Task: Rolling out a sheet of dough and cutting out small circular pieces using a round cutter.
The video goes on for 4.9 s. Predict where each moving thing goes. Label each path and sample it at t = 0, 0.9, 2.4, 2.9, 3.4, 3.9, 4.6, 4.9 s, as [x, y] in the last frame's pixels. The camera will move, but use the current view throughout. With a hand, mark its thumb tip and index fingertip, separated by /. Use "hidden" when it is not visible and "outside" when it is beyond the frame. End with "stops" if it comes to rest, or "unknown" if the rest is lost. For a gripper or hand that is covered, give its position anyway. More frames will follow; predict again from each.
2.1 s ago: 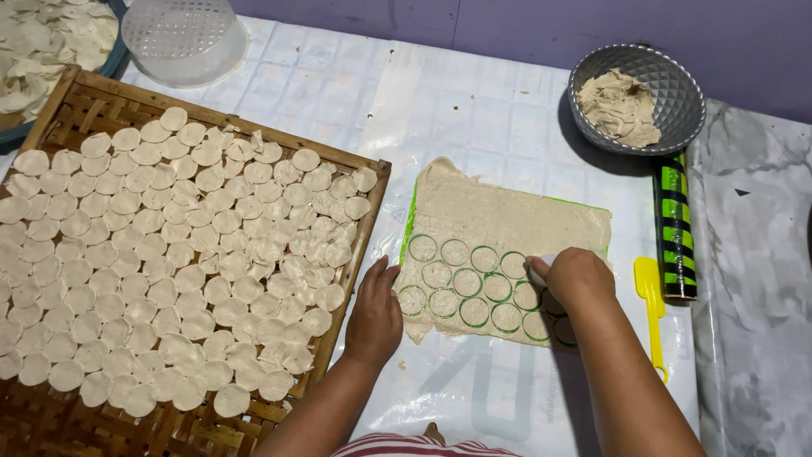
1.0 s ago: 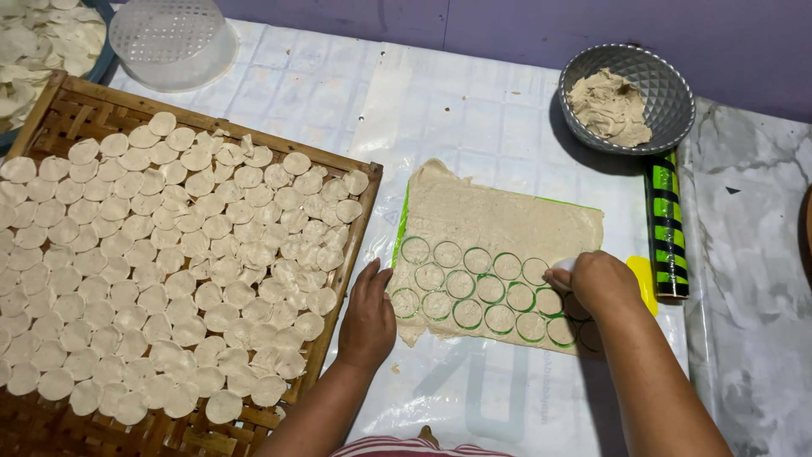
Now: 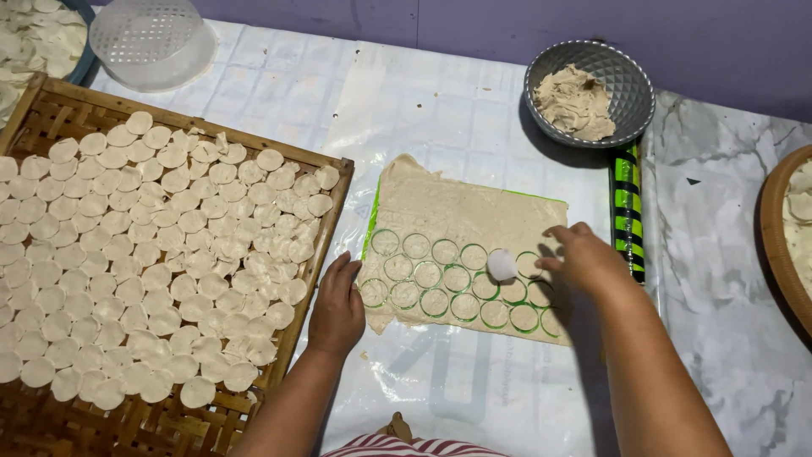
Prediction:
small white round plastic cutter: [501, 264] [588, 221] [553, 235] [527, 235] [520, 229] [527, 218] [492, 238] [493, 228]
left hand: [351, 289]/[357, 262] [355, 287]/[359, 264] [369, 288]/[362, 310] stops
right hand: [538, 262]/[549, 232] [574, 228]/[605, 203] [540, 238]/[567, 243] [538, 247]/[525, 219] [521, 241]/[530, 232] [517, 226]/[545, 226] [505, 240]/[489, 227] [481, 237]/[508, 236]

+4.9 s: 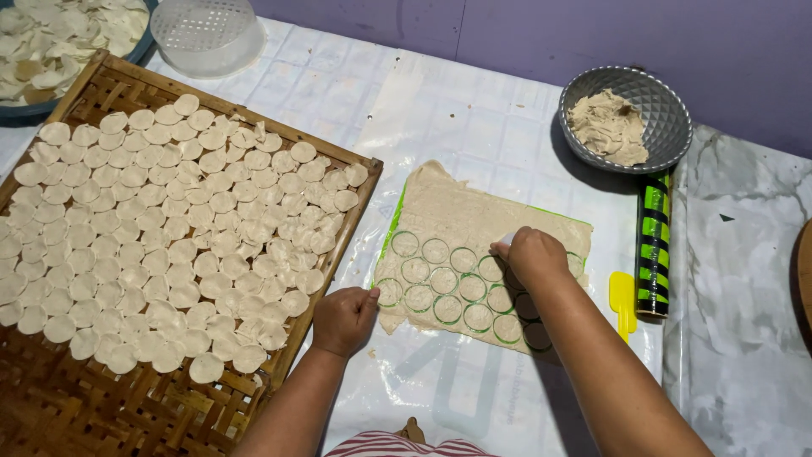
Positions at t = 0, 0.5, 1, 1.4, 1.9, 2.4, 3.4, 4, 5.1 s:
small white round plastic cutter: [506, 240] [487, 239] [475, 243] [473, 236] [450, 233] [448, 228] [415, 228] [413, 199] [429, 181]
right hand: [493, 247]/[521, 250] [496, 247]/[488, 221] [483, 245]/[476, 235] [461, 240]/[488, 245] [468, 237]/[446, 217] [439, 236]/[461, 232] [422, 227]/[424, 221] [424, 205]/[415, 181] [424, 185]/[440, 171]

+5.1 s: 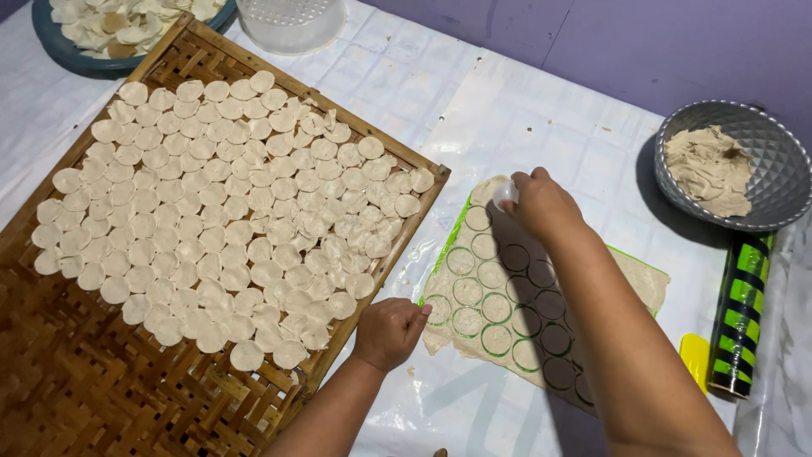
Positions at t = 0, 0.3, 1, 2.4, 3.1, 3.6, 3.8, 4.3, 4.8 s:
small white round plastic cutter: [505, 196] [508, 222] [507, 218] [568, 226] [560, 241] [605, 238] [599, 256] [591, 249] [646, 255]
right hand: [499, 199]/[519, 185] [518, 234]/[512, 205] [491, 223]/[523, 227] [558, 230]/[582, 214] [549, 251]/[575, 252] [603, 248]/[620, 223] [607, 273]/[605, 241] [574, 256]/[606, 264] [645, 267]/[662, 236]

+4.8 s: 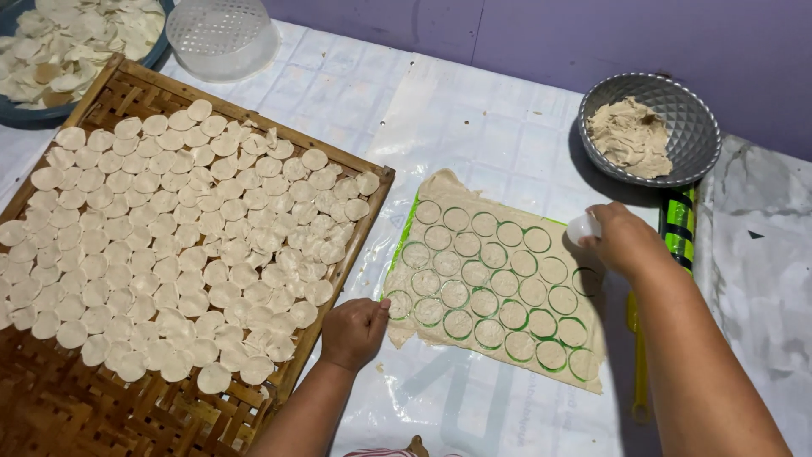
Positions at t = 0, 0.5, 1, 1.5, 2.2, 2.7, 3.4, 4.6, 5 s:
small white round plastic cutter: [582, 228] [568, 245] [625, 223] [624, 241] [505, 199] [443, 189] [453, 175] [557, 178] [557, 178]
yellow plastic spatula: [637, 348] [637, 348] [637, 348] [637, 348] [637, 348] hidden hidden [666, 338] [670, 360]
right hand: [582, 240]/[594, 209] [564, 253]/[578, 244] [611, 216]/[646, 225] [620, 254]/[636, 226] [508, 217]/[511, 184] [460, 194]/[444, 175] [447, 182]/[475, 180] [654, 362]/[667, 358] [654, 387]/[672, 380]

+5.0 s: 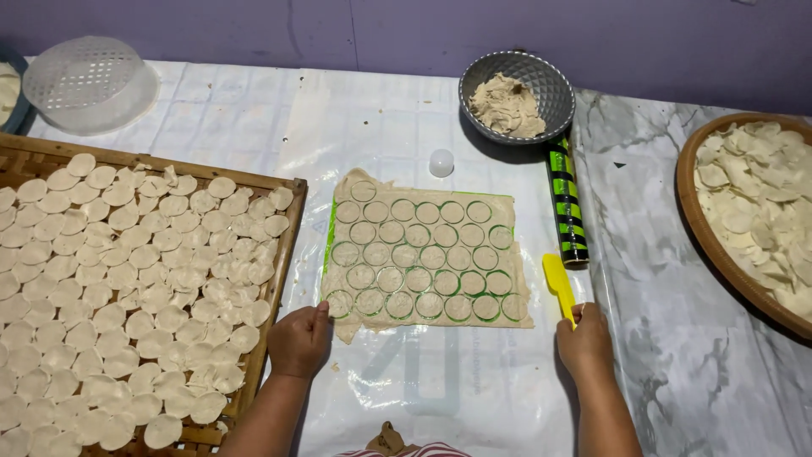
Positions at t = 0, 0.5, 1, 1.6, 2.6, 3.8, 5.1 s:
yellow plastic spatula: [562, 292] [565, 357] [558, 362] [532, 366] [507, 367] [439, 367] [416, 347]
right hand: [564, 320]/[576, 311] [574, 384]/[588, 387] [561, 386]/[575, 385] [537, 390]/[549, 386] [507, 391]/[519, 384] [454, 399]/[460, 389] [437, 378]/[444, 370]

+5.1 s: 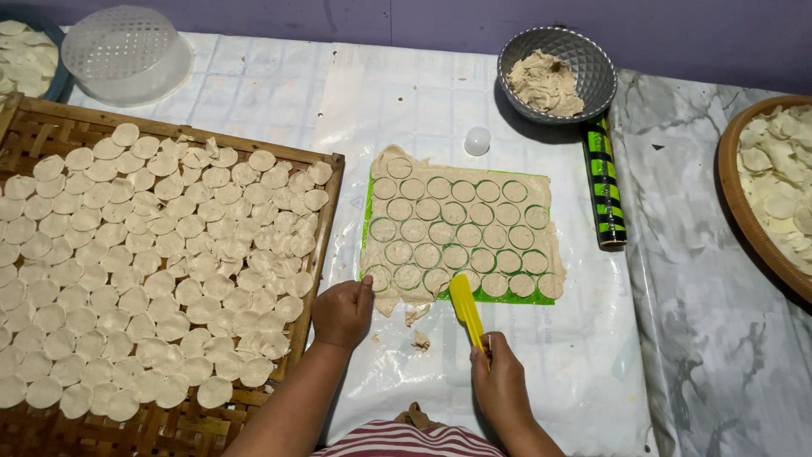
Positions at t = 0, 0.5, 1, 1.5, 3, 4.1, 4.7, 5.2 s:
yellow plastic spatula: [469, 314] [443, 318] [447, 316] [440, 319] [416, 328] [572, 273] [612, 295] [578, 258]
left hand: [370, 277]/[364, 302] [369, 278]/[362, 305] [368, 277]/[362, 301] [358, 279]/[359, 301] [393, 310]/[390, 300] [356, 276]/[349, 255] stops
right hand: [474, 350]/[480, 342] [460, 350]/[465, 346] [455, 348]/[462, 343] [453, 349]/[457, 345] [433, 343]/[427, 348] [592, 311]/[588, 280] [648, 326]/[628, 303] [603, 285]/[595, 268]

